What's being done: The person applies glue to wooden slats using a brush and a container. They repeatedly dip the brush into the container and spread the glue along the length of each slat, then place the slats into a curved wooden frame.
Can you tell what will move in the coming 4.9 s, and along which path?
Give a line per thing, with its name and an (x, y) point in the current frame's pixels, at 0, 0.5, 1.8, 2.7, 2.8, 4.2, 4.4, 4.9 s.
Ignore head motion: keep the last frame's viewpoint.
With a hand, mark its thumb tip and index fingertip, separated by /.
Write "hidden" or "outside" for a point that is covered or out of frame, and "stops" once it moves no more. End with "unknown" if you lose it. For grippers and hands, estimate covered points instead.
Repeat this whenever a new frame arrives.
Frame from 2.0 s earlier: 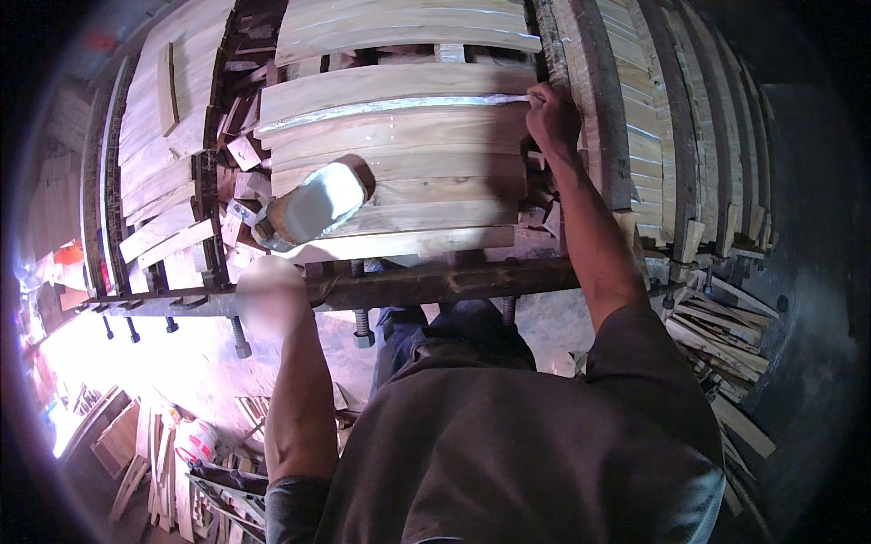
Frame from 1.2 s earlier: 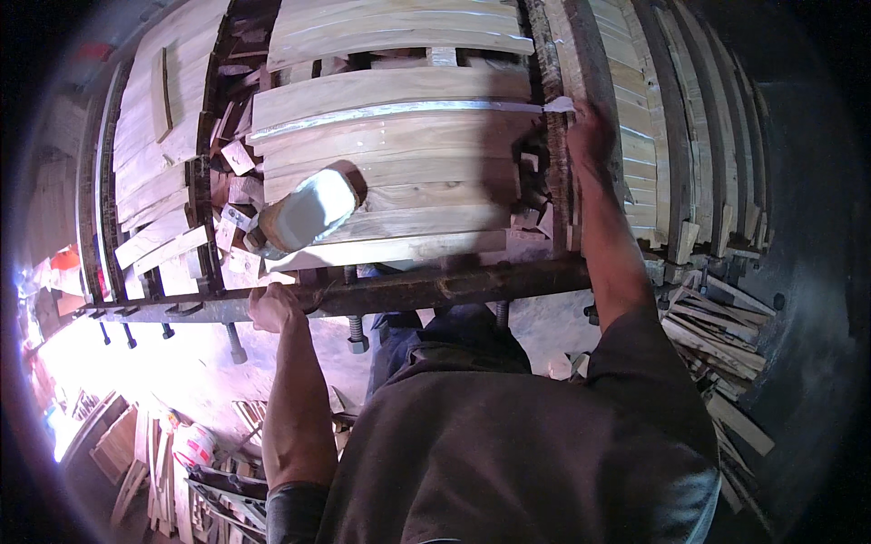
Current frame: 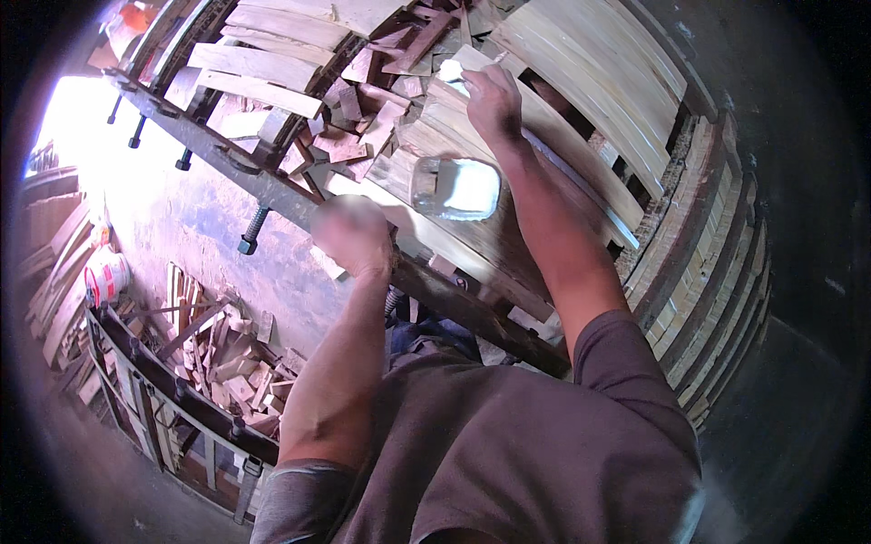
glue brush: (460, 82) (498, 116) (560, 169) (498, 97) (508, 106) (554, 196) (542, 166) (591, 228)
right hand: (472, 85)/(467, 78) (509, 132)/(512, 124) (574, 185)/(576, 177) (518, 114)/(517, 104) (525, 121)/(525, 112) (564, 217)/(567, 211) (560, 199)/(563, 193) (597, 252)/(598, 246)

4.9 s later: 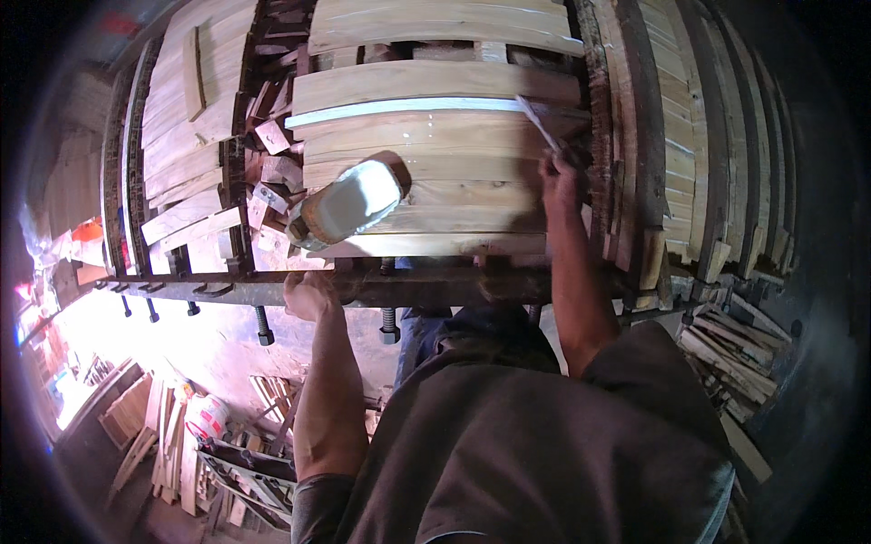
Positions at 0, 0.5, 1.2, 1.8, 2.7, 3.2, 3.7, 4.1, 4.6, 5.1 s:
glue brush: (540, 128) (582, 146) (593, 123) (347, 106) (391, 202) (385, 192) stops
pale wooden slat: (429, 105) (429, 105) (429, 105) (429, 105) (429, 105) (429, 105) (433, 111) (432, 48) (431, 52) (430, 41)
left hand: (310, 277)/(300, 273) (300, 279)/(292, 273) (304, 274)/(297, 274) (317, 279)/(311, 275) (319, 272)/(312, 262) (275, 186)/(268, 173) (288, 141)/(283, 127) (297, 84)/(280, 72) (312, 80)/(292, 68) (312, 77)/(315, 67)
right hand: (553, 149)/(550, 142) (590, 161)/(585, 161) (610, 131)/(609, 132) (351, 100)/(359, 96) (415, 208)/(405, 194) (586, 149)/(592, 137) (587, 139)/(590, 134) (591, 86)/(595, 85) (588, 82)/(590, 80) (586, 80)/(590, 75)

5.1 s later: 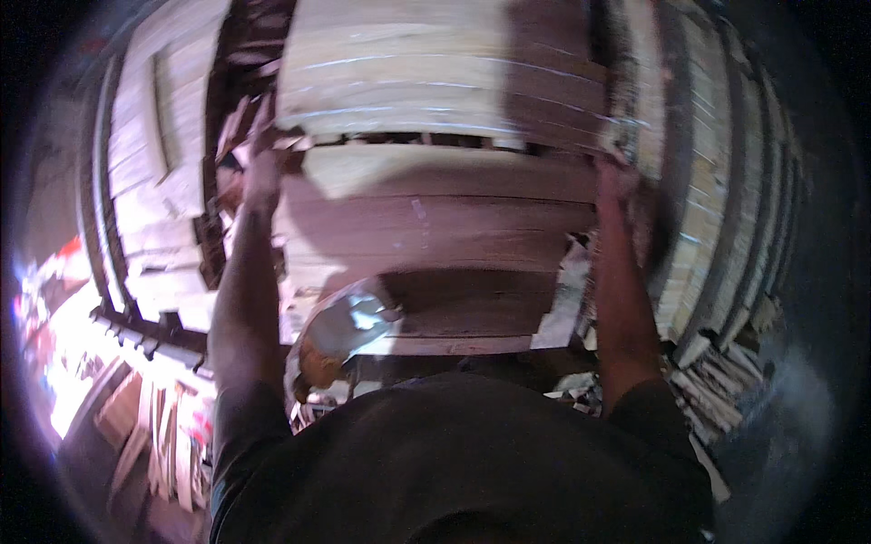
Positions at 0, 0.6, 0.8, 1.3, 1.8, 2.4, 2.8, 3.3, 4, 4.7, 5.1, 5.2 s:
glue brush: (378, 317) (378, 317) (378, 317) (378, 317) (383, 310) (385, 312) (393, 297) stops
pale wooden slat: (440, 171) (442, 172) (421, 190) (391, 216) (376, 263) (376, 263) (376, 263) (372, 208) (429, 137) (425, 171) (407, 180) (410, 167)
left hand: (289, 143)/(293, 126) (266, 170)/(264, 146) (263, 199)/(250, 170) (252, 230)/(244, 202) (299, 355)/(287, 344) (302, 353)/(286, 341) (304, 362)/(292, 347) (304, 364)/(295, 349) (307, 353)/(302, 340) (306, 361)/(295, 347) stops
right hand: (609, 155)/(615, 146) (600, 185)/(602, 173) (600, 198)/(610, 183) (573, 204)/(569, 181) (419, 297)/(391, 291) (401, 313)/(384, 308) (442, 162)/(446, 155) (463, 151)/(460, 151) (595, 163)/(620, 158) (591, 192)/(594, 173) (558, 188)/(539, 165) (535, 176)/(516, 152)

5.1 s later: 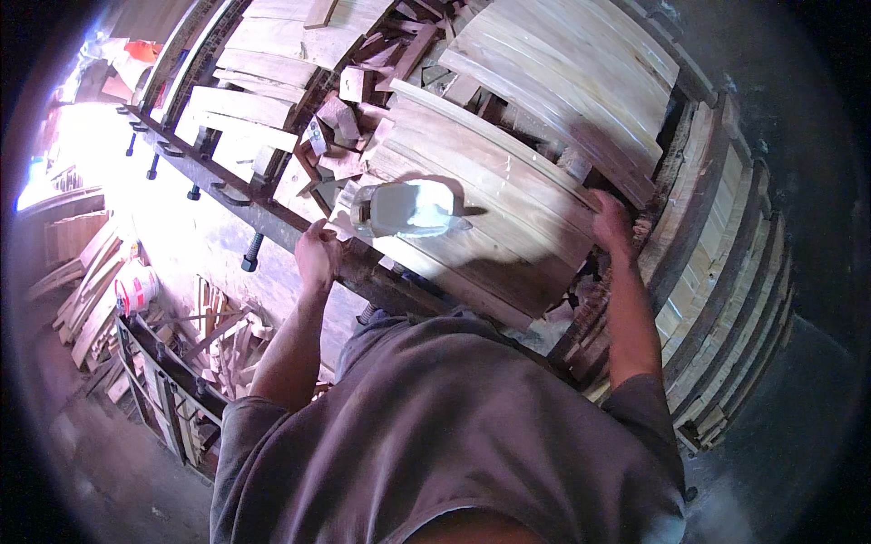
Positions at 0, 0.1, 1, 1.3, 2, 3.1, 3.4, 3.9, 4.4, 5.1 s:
glue brush: (455, 214) (455, 214) (453, 218) (450, 210) (472, 223) (447, 81) (497, 110) (565, 163) (606, 206) (652, 251)
left hand: (328, 238)/(325, 221) (330, 234)/(325, 217) (337, 230)/(332, 212) (337, 229)/(333, 213) (338, 228)/(333, 212) (340, 233)/(333, 216) (335, 233)/(330, 216) (330, 233)/(330, 221) (323, 231)/(318, 212) (303, 213)/(281, 208)
right hand: (599, 214)/(593, 192) (587, 198)/(581, 176) (464, 227)/(456, 210) (452, 207)/(449, 200) (500, 217)/(500, 223) (460, 79)/(468, 79) (512, 111)/(518, 113) (579, 165)/(582, 168) (627, 214)/(626, 214) (661, 258)/(677, 248)

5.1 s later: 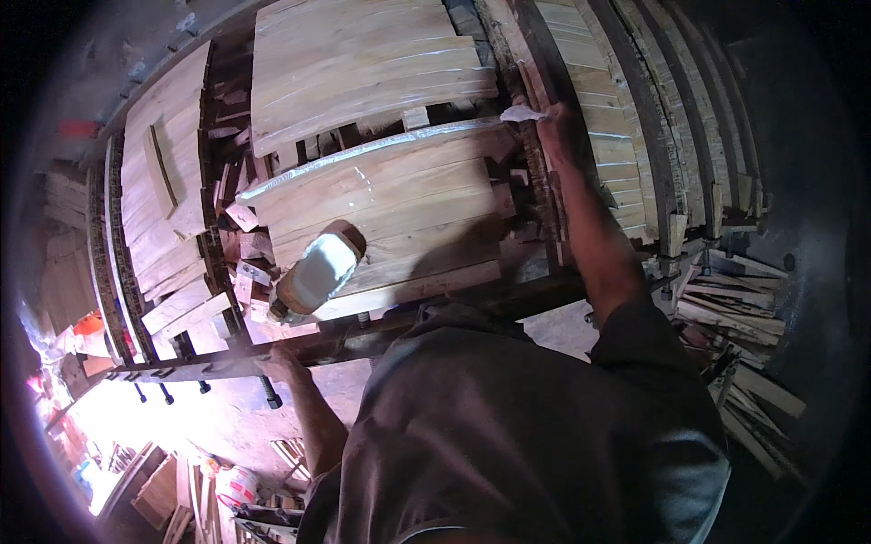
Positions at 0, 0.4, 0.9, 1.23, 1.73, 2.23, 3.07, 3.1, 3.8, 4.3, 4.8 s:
glue brush: (531, 114) (416, 129) (275, 164) (269, 162) (430, 124) (540, 116) (531, 120) (538, 119) (278, 170) (375, 146) (545, 142)
left hand: (276, 340)/(262, 350) (285, 338)/(269, 367) (276, 345)/(270, 377) (275, 344)/(269, 377) (275, 345)/(269, 375) (273, 345)/(268, 375) (277, 347)/(274, 372) (276, 346)/(273, 373) (278, 347)/(270, 378) (275, 343)/(273, 374) (281, 349)/(279, 350)
right hand: (542, 111)/(546, 90) (419, 130)/(427, 120) (271, 173)/(271, 159) (264, 172)/(264, 157) (440, 132)/(442, 121) (540, 124)/(544, 120) (534, 122)/(540, 123) (536, 121)/(543, 122) (273, 176)/(271, 163) (379, 148)/(383, 140) (550, 145)/(558, 145)

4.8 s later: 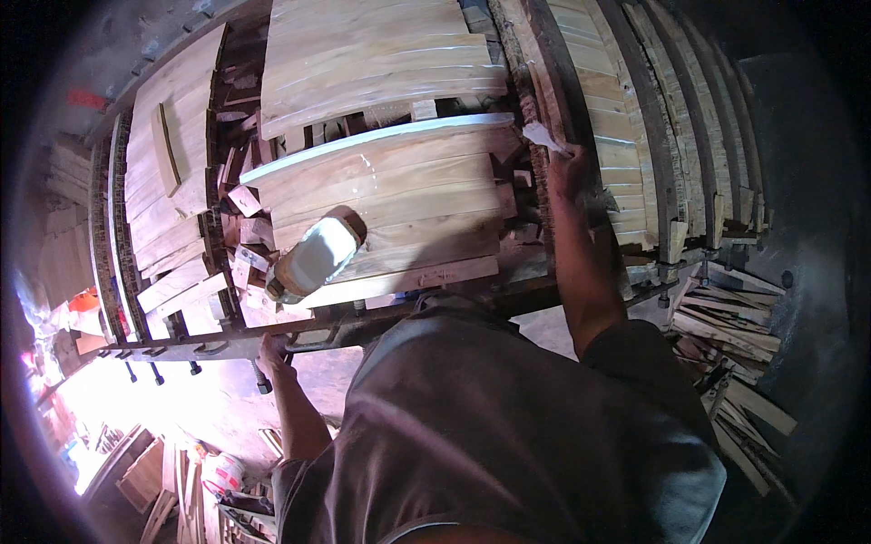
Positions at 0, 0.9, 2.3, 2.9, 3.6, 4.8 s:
glue brush: (550, 143) (348, 257) hidden hidden hidden hidden
cut plastic glue jug: (316, 257) (316, 257) (316, 257) (316, 257) (316, 257) (303, 240)
narrow pale wooden slat: (376, 154) (376, 154) (376, 154) (372, 167) (386, 164) (341, 166)
left hand: (274, 335)/(272, 336) (263, 201)/(238, 191) (273, 167)/(252, 156) (269, 196)/(263, 187) (246, 226)/(234, 214) (305, 257)/(267, 227)
right hand: (555, 146)/(563, 146) (493, 158)/(507, 149) (521, 124)/(521, 125) (506, 144)/(510, 138) (519, 146)/(525, 130) (344, 237)/(330, 231)

